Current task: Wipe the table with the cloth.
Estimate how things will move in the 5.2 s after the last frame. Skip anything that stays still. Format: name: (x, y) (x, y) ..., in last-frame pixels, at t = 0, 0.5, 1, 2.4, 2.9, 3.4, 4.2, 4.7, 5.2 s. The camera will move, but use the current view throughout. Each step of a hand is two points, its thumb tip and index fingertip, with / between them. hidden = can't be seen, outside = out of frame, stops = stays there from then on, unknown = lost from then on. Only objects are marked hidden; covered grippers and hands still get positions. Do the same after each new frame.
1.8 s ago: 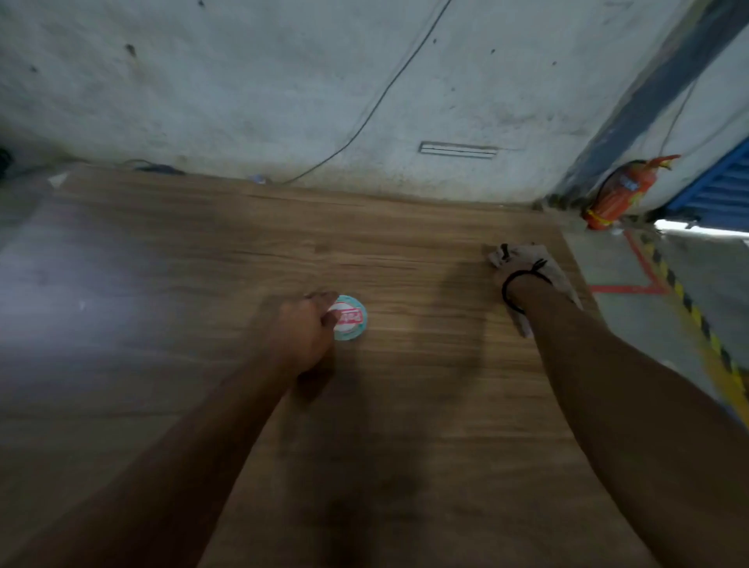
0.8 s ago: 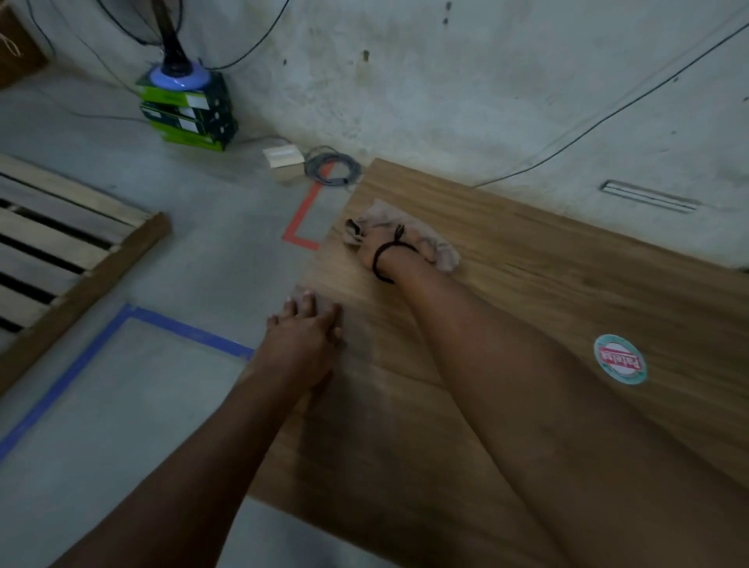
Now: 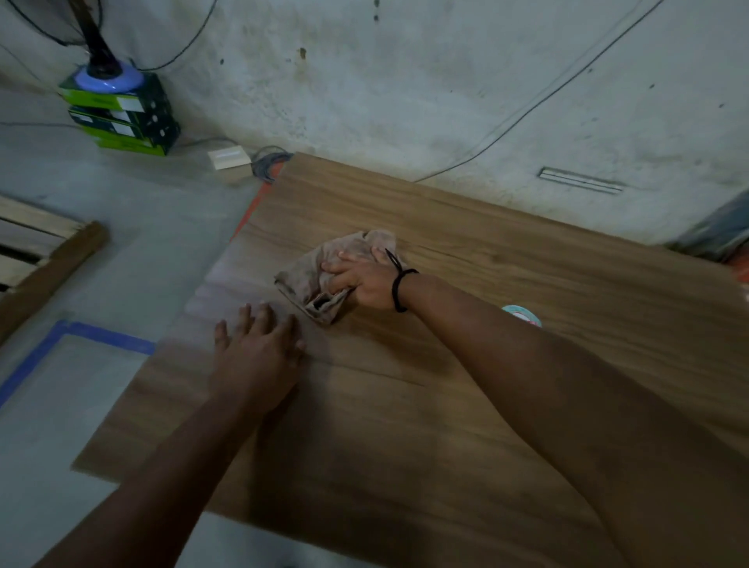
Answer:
brownish-grey cloth: (337, 272) (560, 321) (745, 375) hidden (235, 269) (294, 317) (711, 411) outside (602, 384)
left hand: (301, 337)/(294, 314) (538, 396)/(506, 377) (595, 418)/(549, 397) (245, 412)/(245, 370) (245, 408)/(250, 368) (289, 417)/(294, 389) (678, 519)/(647, 476) (674, 527)/(644, 476) (363, 437)/(350, 398)
right hand: (361, 289)/(325, 291) (573, 343)/(543, 335) outside/(715, 376) unknown

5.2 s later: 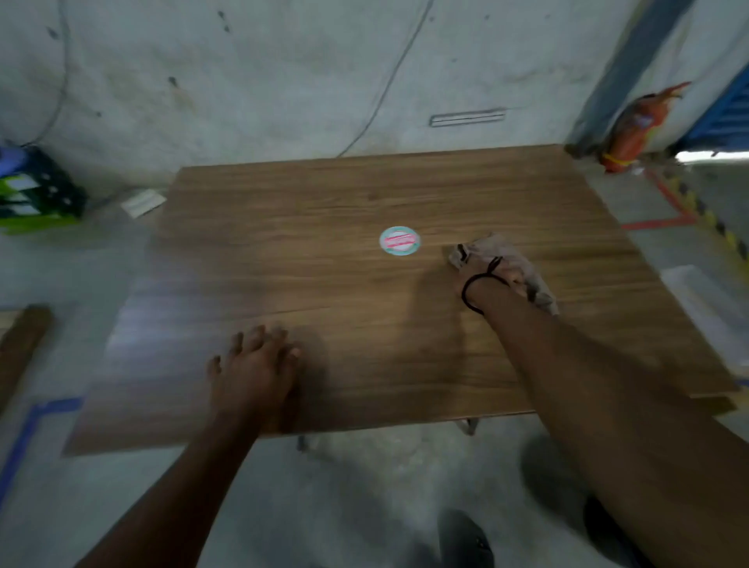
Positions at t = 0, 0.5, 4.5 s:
brownish-grey cloth: (503, 267) (274, 265) (183, 322)
left hand: (293, 348)/(281, 330) (162, 393)/(151, 371) (66, 444)/(65, 414)
right hand: (435, 259)/(448, 269) (202, 266)/(244, 261) (128, 347)/(153, 326)

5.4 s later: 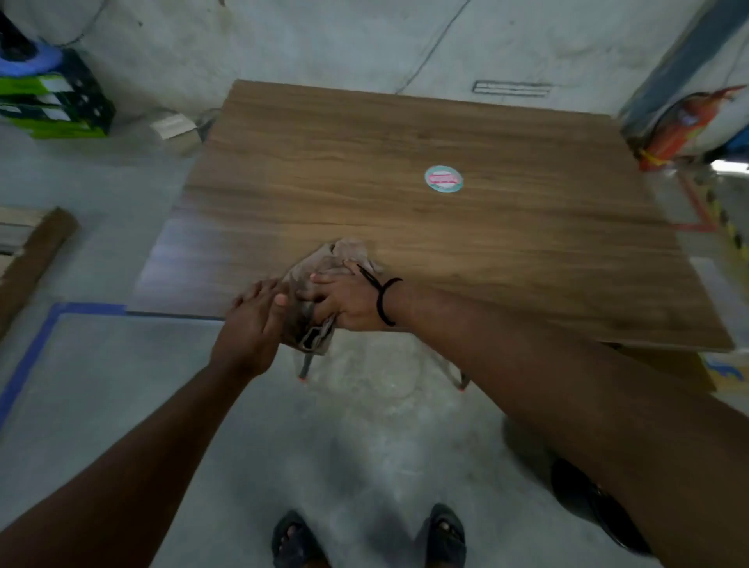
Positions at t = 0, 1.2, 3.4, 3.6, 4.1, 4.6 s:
brownish-grey cloth: (329, 290) (679, 324) (640, 327) (610, 358) outside outside
left hand: (280, 293)/(282, 280) (590, 311)/(548, 293) (524, 297)/(517, 279) (528, 295)/(521, 276) (719, 296)/(712, 279) outside/(736, 270)
right hand: (331, 313)/(310, 322) (699, 349)/(660, 347) (602, 337)/(636, 315) (627, 378)/(603, 357) outside outside

